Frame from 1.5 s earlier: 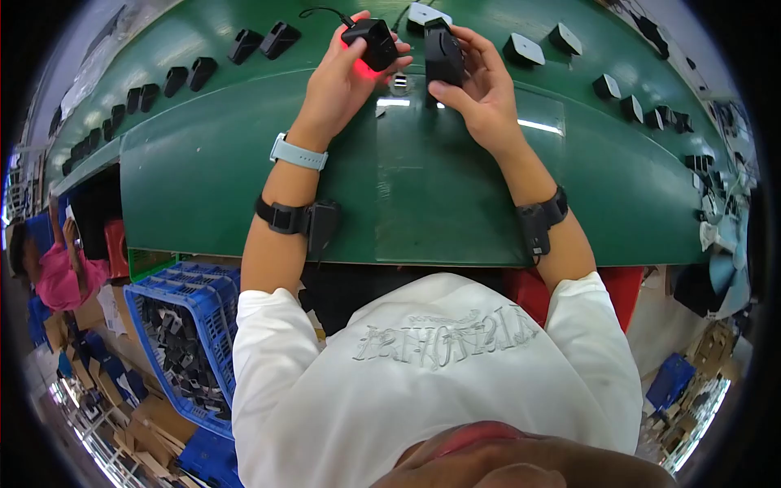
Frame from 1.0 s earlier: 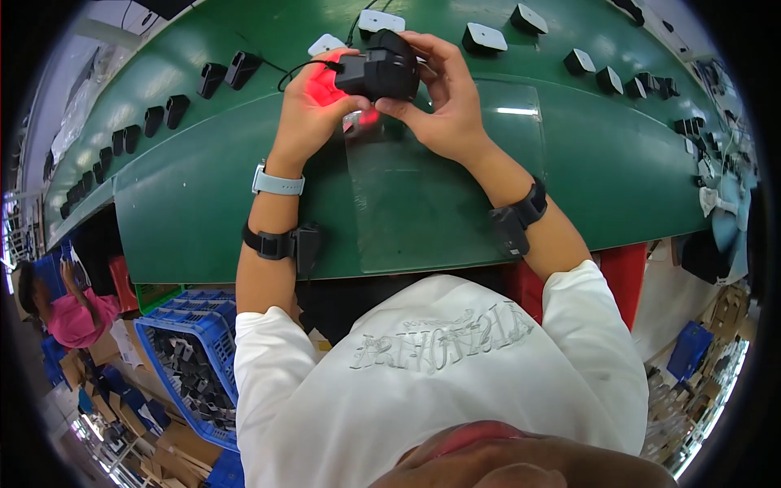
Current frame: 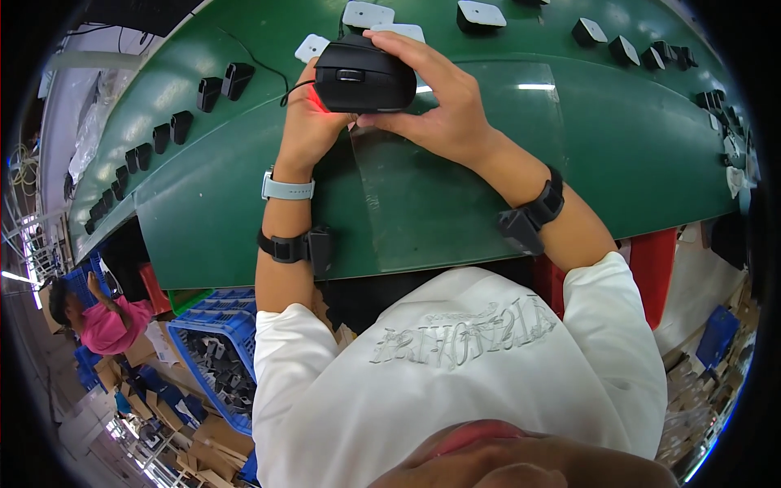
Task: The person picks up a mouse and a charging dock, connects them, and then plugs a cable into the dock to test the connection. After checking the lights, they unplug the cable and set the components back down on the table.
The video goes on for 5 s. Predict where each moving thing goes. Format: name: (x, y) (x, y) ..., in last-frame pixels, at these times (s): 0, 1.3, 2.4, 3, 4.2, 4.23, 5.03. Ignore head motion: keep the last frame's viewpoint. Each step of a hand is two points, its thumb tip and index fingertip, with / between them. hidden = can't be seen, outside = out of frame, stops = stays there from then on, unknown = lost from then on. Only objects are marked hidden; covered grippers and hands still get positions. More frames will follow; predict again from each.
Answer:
black wireless mouse: (365, 77) (389, 154) (389, 154) (389, 154) (389, 154) (389, 154) (398, 53)
black charging dock with white base: hidden (357, 89) (244, 58) hidden (234, 76) stops
black charging dock with white base: (312, 49) (312, 49) (312, 49) (287, 42) (335, 78) (326, 77) (357, 73)
thin black USB cable: (297, 85) (424, 65) (440, 5) (420, 31) (345, 27) (344, 28) (309, 48)
left hand: (359, 105)/(350, 69) (346, 87)/(344, 54) (268, 57)/(246, 44) (302, 61)/(298, 31) (366, 103)/(355, 67) (362, 98)/(346, 66) (372, 94)/(354, 44)
right hand: (365, 118)/(375, 39) (381, 117)/(376, 78) (414, 33)/(412, 39) (397, 52)/(394, 50) (388, 86)/(385, 66) (400, 115)/(381, 81) (398, 91)/(402, 22)

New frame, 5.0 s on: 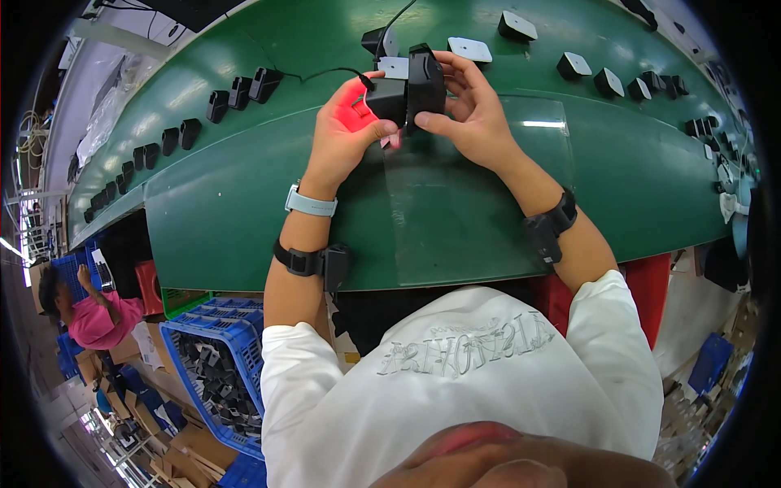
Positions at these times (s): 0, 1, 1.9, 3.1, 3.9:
black wireless mouse: (425, 85) (420, 105) (419, 168) (425, 162) (425, 162)
black charging dock with white base: (387, 100) (376, 115) (383, 98) (404, 120) (405, 118)
thin black USB cable: (342, 70) (339, 89) (399, 66) (458, 103) (460, 102)
left hand: (396, 121)/(383, 72) (392, 136)/(386, 103) (354, 91)/(368, 85) (400, 109)/(390, 104) (399, 106)/(392, 105)
right hand: (420, 121)/(429, 56) (404, 151)/(436, 80) (427, 184)/(412, 134) (415, 151)/(411, 111) (416, 149)/(414, 110)

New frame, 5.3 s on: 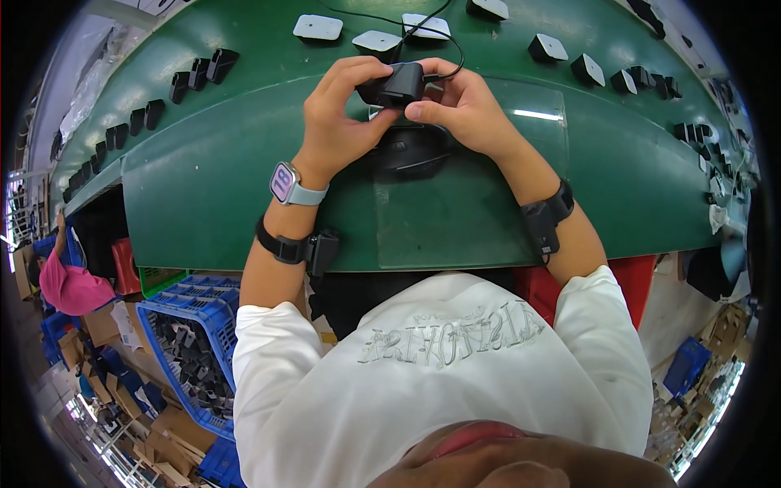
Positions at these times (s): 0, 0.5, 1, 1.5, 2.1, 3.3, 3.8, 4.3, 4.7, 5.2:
black wireless mouse: (408, 151) (408, 151) (408, 151) (408, 151) (398, 143) (417, 53) (411, 60) (410, 62) (409, 64) (402, 144)
black charging dock with white base: (393, 84) (301, 52) (232, 61) stops
black charging dock with white base: (317, 28) (317, 28) (308, 24) (375, 72) (335, 55) (370, 66) (367, 72) (368, 74) (360, 67) (351, 59)
thin black USB cable: (454, 71) (498, 36) (447, 46) (433, 56) (330, 15) (322, 40) (316, 54) (320, 57) (316, 59) (357, 19)
left hand: (392, 105)/(387, 67) (318, 67)/(295, 43) (291, 40)/(307, 9) (387, 94)/(367, 56) (369, 65)/(349, 51) (384, 96)/(363, 44) (380, 106)/(357, 52) (381, 104)/(361, 52) (383, 105)/(365, 61) (325, 52)/(349, 38)
right hand: (408, 111)/(402, 78) (461, 41)/(458, 42) (424, 55)/(417, 51) (415, 64)/(409, 64) (414, 156)/(389, 95) (404, 95)/(421, 34) (403, 103)/(422, 36) (402, 107)/(425, 39) (402, 106)/(431, 39) (415, 157)/(395, 112)

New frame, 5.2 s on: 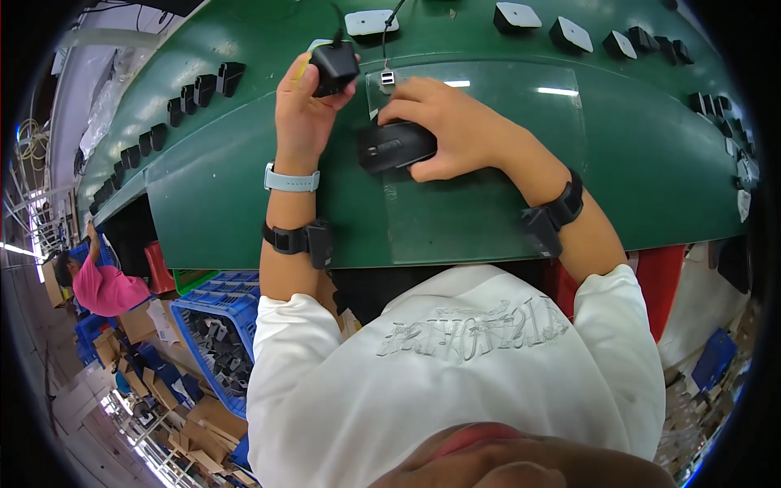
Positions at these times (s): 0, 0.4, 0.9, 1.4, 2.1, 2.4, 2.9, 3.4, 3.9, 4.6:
black wireless mouse: (398, 146) (423, 139) stops
black charging dock with white base: (333, 67) (386, 85) (384, 74) (353, 68) (349, 77) (346, 81) (360, 81) (378, 85) (377, 82) (383, 90)
thin black USB cable: (338, 22) (444, 57) (463, 47) (425, 31) outside (325, 14) (503, 78) (448, 70) stops
left hand: (307, 63)/(333, 43) (372, 73)/(368, 72) (383, 101)/(375, 49) (374, 89)/(335, 49) (372, 78)/(339, 59) (372, 82)/(346, 69) (383, 85)/(361, 71) (397, 101)/(372, 68) (397, 97)/(369, 62) (402, 106)/(374, 70)
right hand: (416, 157)/(388, 114) (393, 118)/(389, 76) (400, 100)/(400, 64) (374, 67)/(377, 52) outside (305, 9)/(316, 15) (500, 103)/(500, 76) (461, 115)/(452, 90) (480, 188)/(486, 174) (471, 185)/(487, 180)

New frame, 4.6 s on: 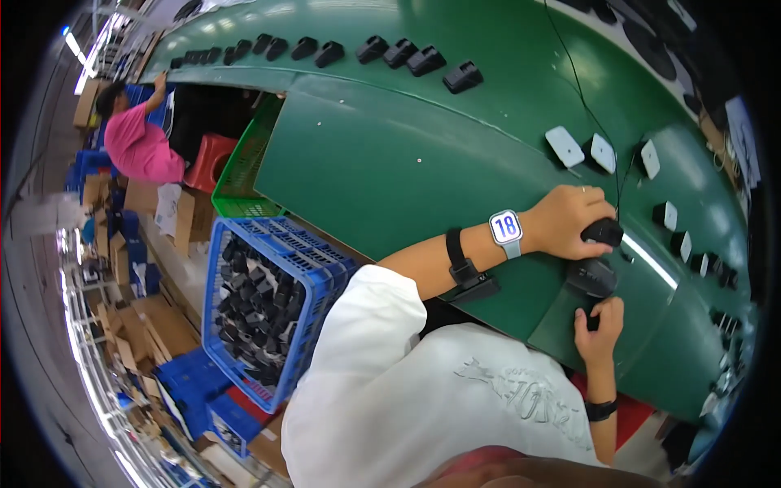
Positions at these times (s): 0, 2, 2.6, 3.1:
black charging dock with white base: (603, 232) (615, 417) (608, 393) hidden
left hand: (603, 250)/(609, 217) (524, 257)/(538, 231) (511, 242)/(511, 212) (522, 223)/(529, 194)
right hand: (584, 310)/(598, 315) (614, 416)/(624, 412) (607, 392)/(613, 397) (632, 418)/(632, 418)

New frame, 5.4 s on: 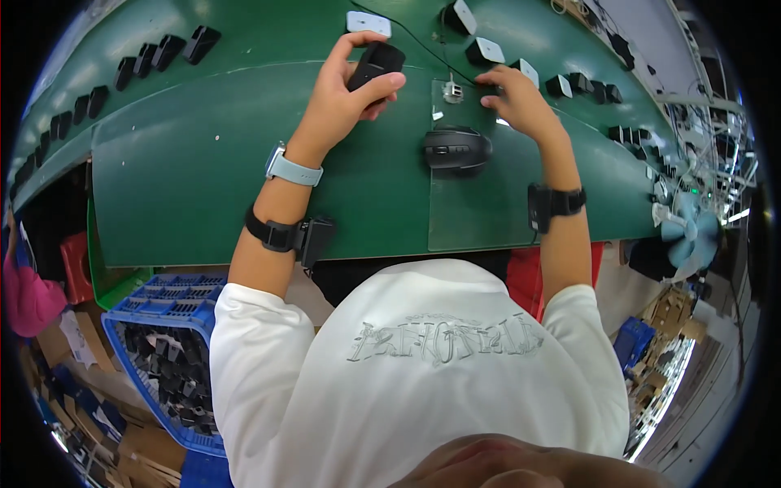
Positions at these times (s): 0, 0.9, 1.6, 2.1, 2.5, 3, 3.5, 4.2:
black wireless mouse: (458, 149) (458, 149) (458, 149) (454, 141) (366, 201) (422, 150) (436, 53) (410, 66)
black charging dock with white base: (376, 68) (384, 89) (366, 69) (386, 51) (376, 47) (374, 44) (391, 64) hidden
thin black USB cable: (470, 81) (428, 46) (378, 21) (334, 11) (291, 26) (319, 5) (362, 10) (319, 31)
left hand: (406, 84)/(387, 44) (388, 111)/(402, 78) (381, 90)/(385, 51) (375, 48)/(393, 23) (371, 41)/(370, 29) (369, 43)/(378, 24) (391, 67)/(391, 35) (379, 96)/(397, 45)
right hand: (491, 98)/(490, 79) (417, 65)/(421, 48) (411, 94)/(420, 45) (474, 153)/(473, 108) (355, 187)/(370, 121) (422, 185)/(426, 112) (412, 88)/(450, 33) (384, 111)/(454, 36)

